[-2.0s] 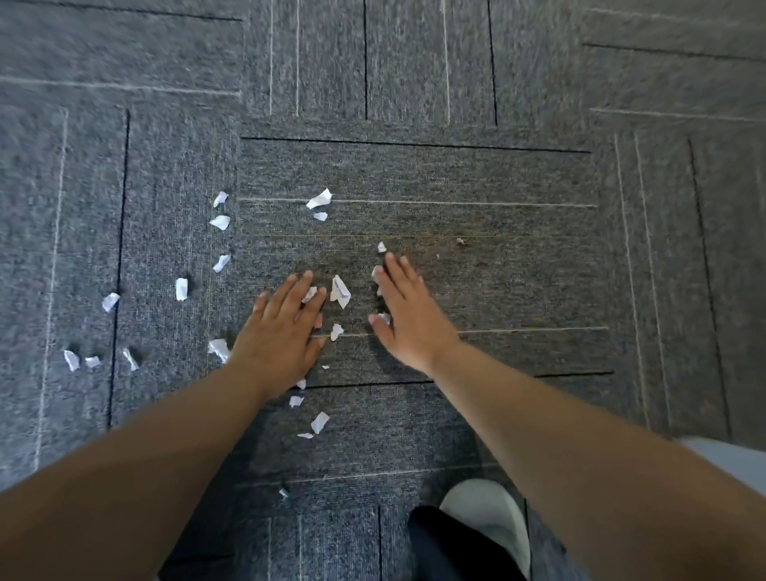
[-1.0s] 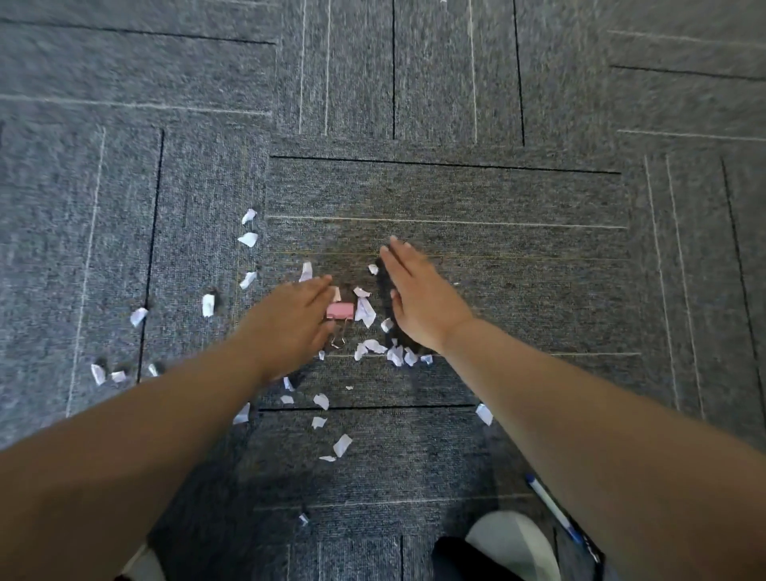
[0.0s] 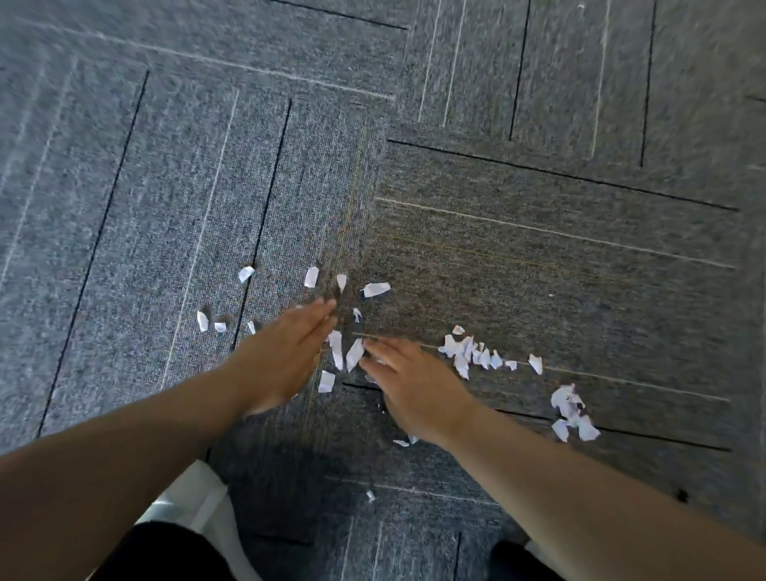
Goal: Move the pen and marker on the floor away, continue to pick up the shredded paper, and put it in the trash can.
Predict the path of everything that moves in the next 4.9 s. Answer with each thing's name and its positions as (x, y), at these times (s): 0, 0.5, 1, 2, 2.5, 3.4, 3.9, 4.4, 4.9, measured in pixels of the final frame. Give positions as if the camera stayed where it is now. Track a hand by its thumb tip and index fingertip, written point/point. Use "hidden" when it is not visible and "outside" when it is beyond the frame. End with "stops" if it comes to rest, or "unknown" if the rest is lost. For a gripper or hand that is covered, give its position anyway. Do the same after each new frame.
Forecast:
white paper scraps: (347, 350) (318, 339) (327, 370) (363, 380) (463, 351) (463, 351) (463, 351) (459, 364) (443, 382)
pink binder clip: hidden hidden hidden (391, 409) (422, 446) (636, 520) (607, 500) (572, 475) (572, 475)
left hand: (312, 358)/(329, 312) (286, 297)/(263, 246) (251, 337)/(226, 283) (345, 414)/(343, 345) (380, 434)/(367, 363) (443, 460)/(444, 397) (430, 420)/(425, 360) (406, 405)/(401, 345) (401, 412)/(394, 347)
right hand: (385, 379)/(357, 344) (328, 350)/(328, 300) (310, 314)/(282, 263) (394, 408)/(400, 394) (433, 410)/(433, 417) (637, 489)/(649, 468) (534, 410)/(578, 376) (504, 421)/(550, 380) (472, 433)/(508, 383)

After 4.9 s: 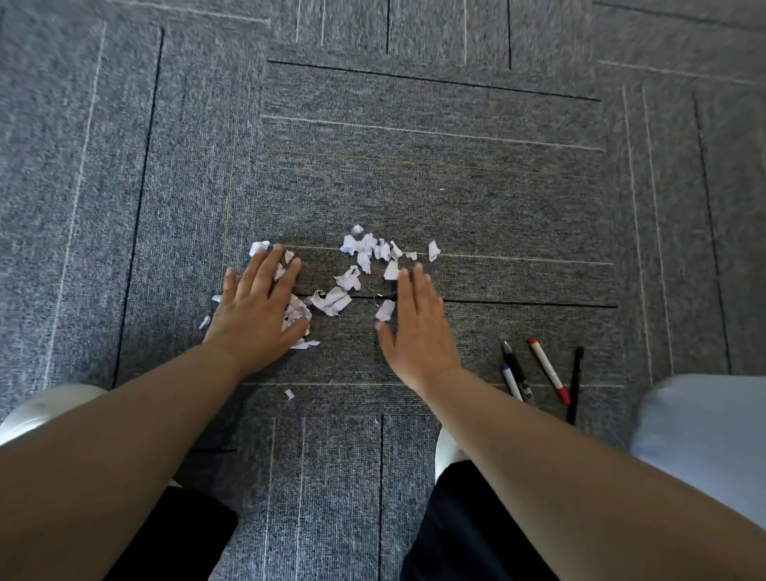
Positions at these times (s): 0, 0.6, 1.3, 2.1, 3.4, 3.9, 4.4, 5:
white paper scraps: (347, 278) (347, 277) (347, 277) (319, 291) (311, 303) (320, 302) (370, 289) outside
left hand: (310, 311)/(294, 250) (325, 314)/(306, 255) (327, 313)/(309, 254) (296, 318)/(277, 238) (296, 347)/(275, 268) (311, 320)/(306, 291) (298, 276)/(301, 270) outside
right hand: (379, 319)/(406, 267) (439, 314)/(483, 276) (437, 310)/(470, 274) (351, 279)/(368, 231) (341, 369)/(350, 274) (324, 311)/(333, 274) (376, 303)/(382, 288) outside

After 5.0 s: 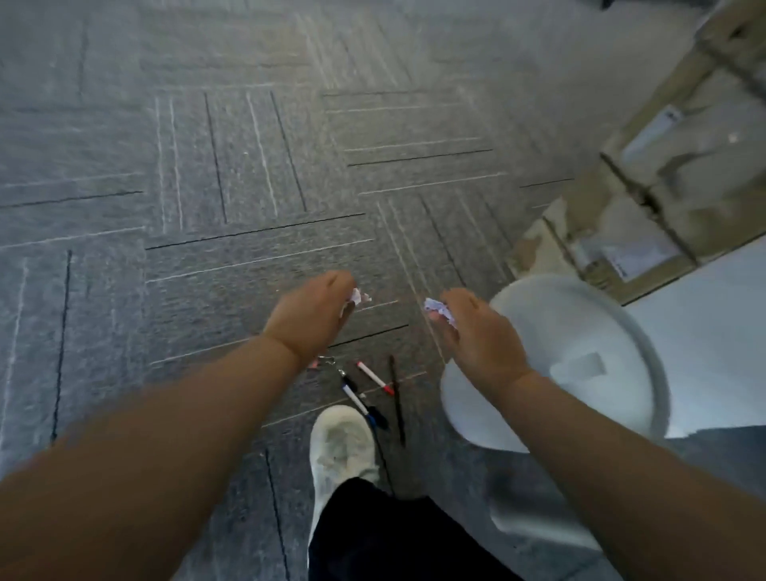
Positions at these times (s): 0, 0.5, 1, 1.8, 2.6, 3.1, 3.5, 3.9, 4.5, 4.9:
white paper scraps: (437, 309) (531, 396) (517, 398) stops
left hand: (354, 295)/(344, 295) (565, 337)/(558, 311) (556, 378)/(555, 312) (160, 402)/(143, 357) (188, 417)/(185, 381) (160, 432)/(166, 404) (172, 444)/(177, 410) (179, 459)/(177, 426) (185, 423)/(178, 401) (177, 424)/(170, 426)
right hand: (428, 310)/(440, 316) (595, 349)/(622, 323) (596, 376)/(620, 345) (244, 377)/(256, 331) (240, 400)/(265, 366) (204, 399)/(193, 364) (218, 427)/(209, 408) (198, 451)/(203, 401) (190, 437)/(205, 414) (205, 424)/(210, 420)

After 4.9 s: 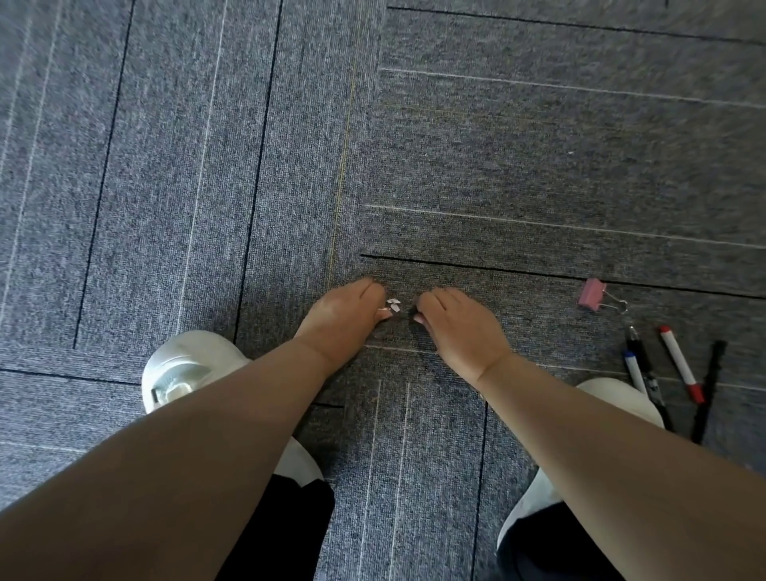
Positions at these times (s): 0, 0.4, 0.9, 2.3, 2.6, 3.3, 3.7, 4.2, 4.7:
left hand: (388, 306)/(375, 301) (360, 300)/(347, 301) (367, 295)/(357, 289) unknown
right hand: (418, 319)/(425, 316) (387, 301)/(392, 296) (401, 297)/(406, 303) unknown

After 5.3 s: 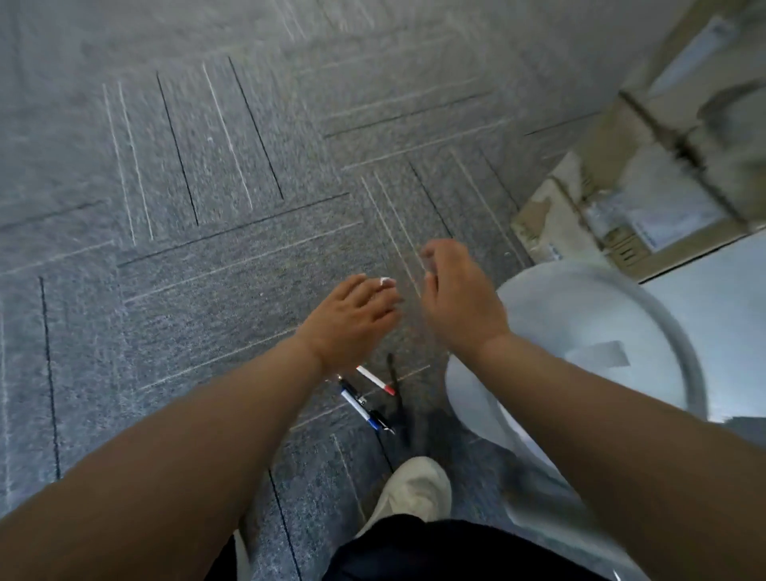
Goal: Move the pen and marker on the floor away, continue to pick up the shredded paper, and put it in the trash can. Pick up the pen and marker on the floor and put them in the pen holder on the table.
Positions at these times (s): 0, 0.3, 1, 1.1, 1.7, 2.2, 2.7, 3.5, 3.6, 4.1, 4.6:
white marker with red cap: (375, 380) (375, 380) (375, 380) (375, 380) (375, 380) (375, 380) (375, 380) (394, 355) (395, 353) (385, 352) (376, 349)
thin black pen: (396, 395) (396, 395) (396, 395) (396, 395) (396, 395) (400, 388) (404, 380) (386, 340) (385, 339) (373, 338) (362, 337)
blue marker and black pen: (363, 407) (363, 407) (363, 407) (363, 407) (363, 407) (363, 407) (363, 407) (363, 409) (367, 412) (365, 411) (320, 364)
left hand: (372, 332)/(382, 323) (504, 375)/(513, 371) (526, 389)/(533, 397) (528, 392)/(536, 398) (447, 357)/(468, 304) (305, 391)/(308, 361) (316, 387)/(316, 372) (353, 401)/(356, 376) (364, 410)/(372, 375) (361, 412)/(363, 387) (306, 377)/(304, 365)
right hand: (429, 269)/(424, 248) (649, 351)/(638, 302) (649, 409)/(602, 338) (647, 396)/(604, 344) (530, 357)/(527, 295) (386, 383)/(377, 348) (403, 398)/(403, 382) (393, 362)/(396, 363) (394, 359)/(396, 362) (385, 358)/(388, 360) (374, 355)/(379, 359)

